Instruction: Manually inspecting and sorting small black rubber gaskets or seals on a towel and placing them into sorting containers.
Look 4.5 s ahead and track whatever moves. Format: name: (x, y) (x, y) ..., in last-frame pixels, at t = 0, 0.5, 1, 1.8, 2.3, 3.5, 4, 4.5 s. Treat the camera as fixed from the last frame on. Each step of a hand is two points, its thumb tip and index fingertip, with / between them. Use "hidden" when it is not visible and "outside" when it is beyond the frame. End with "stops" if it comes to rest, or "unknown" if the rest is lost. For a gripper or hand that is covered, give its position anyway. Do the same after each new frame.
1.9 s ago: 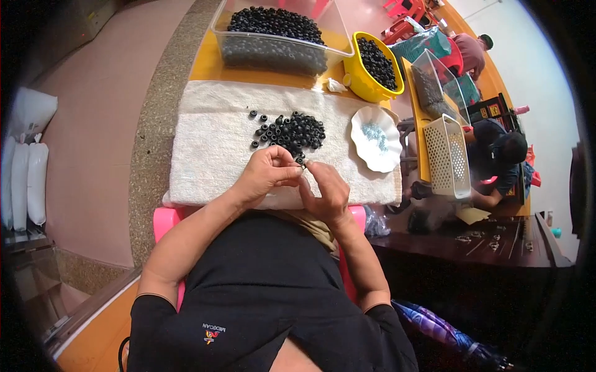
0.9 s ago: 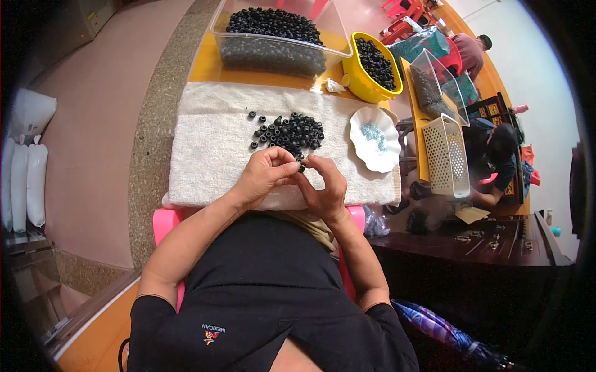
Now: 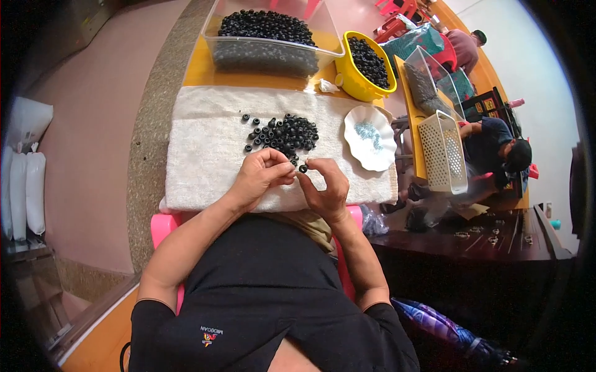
black rubber gasket: (303, 168) (346, 125) hidden hidden hidden hidden hidden hidden
right hand: (302, 174)/(310, 163) (344, 129)/(350, 121) (390, 71)/(398, 66) (368, 149)/(371, 145) (296, 170)/(296, 161) (294, 177)/(299, 168) (297, 176)/(298, 171) (312, 166)/(313, 161)

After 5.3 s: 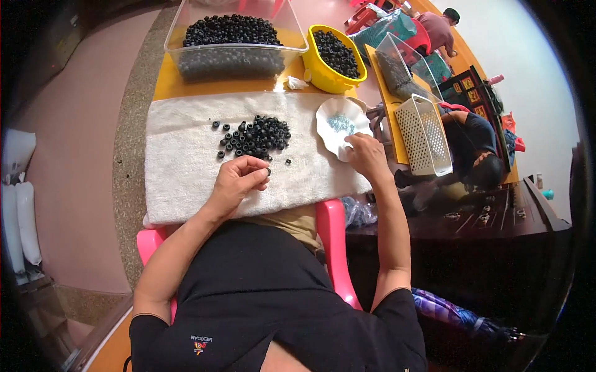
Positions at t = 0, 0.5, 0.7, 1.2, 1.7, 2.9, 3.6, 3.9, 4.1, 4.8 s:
small black insert: (288, 162) (288, 162) (288, 162) (288, 162) (288, 162) hidden (285, 157) (285, 164) (280, 165) (274, 170)
right hand: (352, 147)/(348, 141) (346, 145)/(342, 140) (336, 151)/(331, 143) (314, 172)/(312, 170) (310, 175)/(308, 169) (269, 177)/(268, 163) (295, 164)/(289, 155) (291, 164)/(288, 159) (283, 165)/(282, 162) (277, 174)/(277, 168)

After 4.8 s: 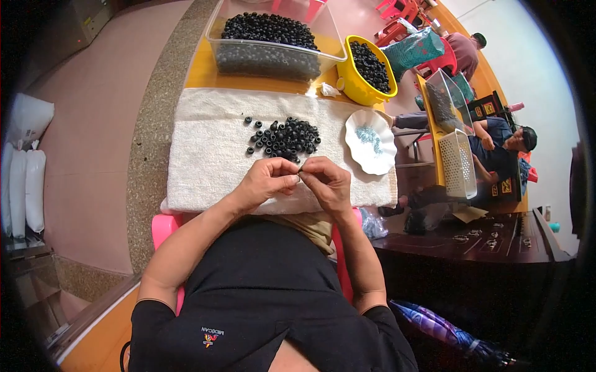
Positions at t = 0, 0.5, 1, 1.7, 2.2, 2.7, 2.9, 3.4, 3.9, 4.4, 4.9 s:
right hand: (303, 176)/(304, 171) (304, 177)/(305, 172) (305, 178)/(304, 172) (307, 179)/(305, 173) (304, 176)/(302, 170) (303, 175)/(302, 170) (301, 175)/(301, 170) (300, 177)/(301, 170) (293, 178)/(300, 165) (294, 176)/(307, 162) (297, 175)/(312, 159)

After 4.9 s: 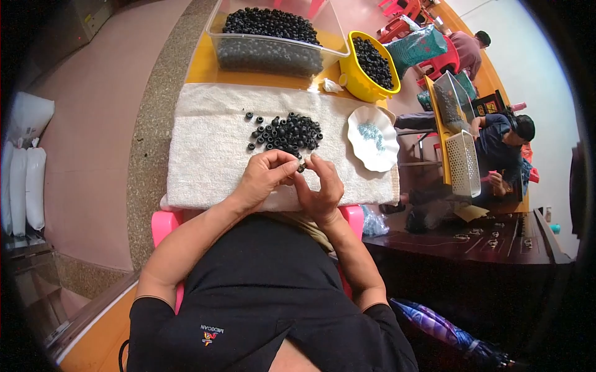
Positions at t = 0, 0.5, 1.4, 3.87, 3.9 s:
right hand: (298, 171)/(314, 155) (299, 174)/(313, 161) (307, 171)/(319, 160) (303, 169)/(307, 158) (300, 173)/(304, 163)

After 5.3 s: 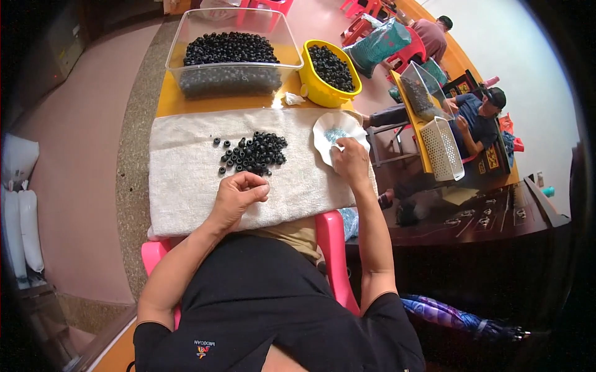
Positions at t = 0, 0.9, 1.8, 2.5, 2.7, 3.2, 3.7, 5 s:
right hand: (337, 148)/(339, 143) (335, 151)/(334, 146) (270, 185)/(270, 177) (270, 191)/(273, 182) (270, 190)/(270, 184) (274, 189)/(273, 187) (268, 198)/(267, 182) (279, 179)/(279, 173)

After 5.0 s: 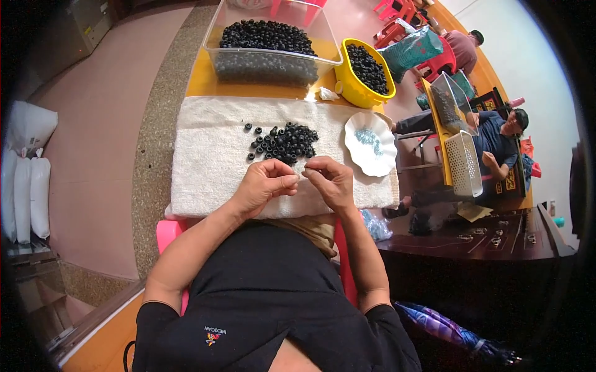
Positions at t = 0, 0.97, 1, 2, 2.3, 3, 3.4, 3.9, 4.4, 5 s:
black rubber gasket: (296, 177) (300, 179) (300, 179) (300, 178) (299, 175) (300, 176) (298, 180) (298, 177) (305, 173) (379, 83)
right hand: (307, 172)/(308, 166) (302, 182)/(303, 178) (302, 182)/(303, 178) (303, 181)/(303, 175) (304, 179)/(303, 170) (296, 183)/(304, 163) (298, 184)/(300, 172) (296, 183)/(303, 167) (304, 178)/(307, 165) (379, 88)/(382, 78)

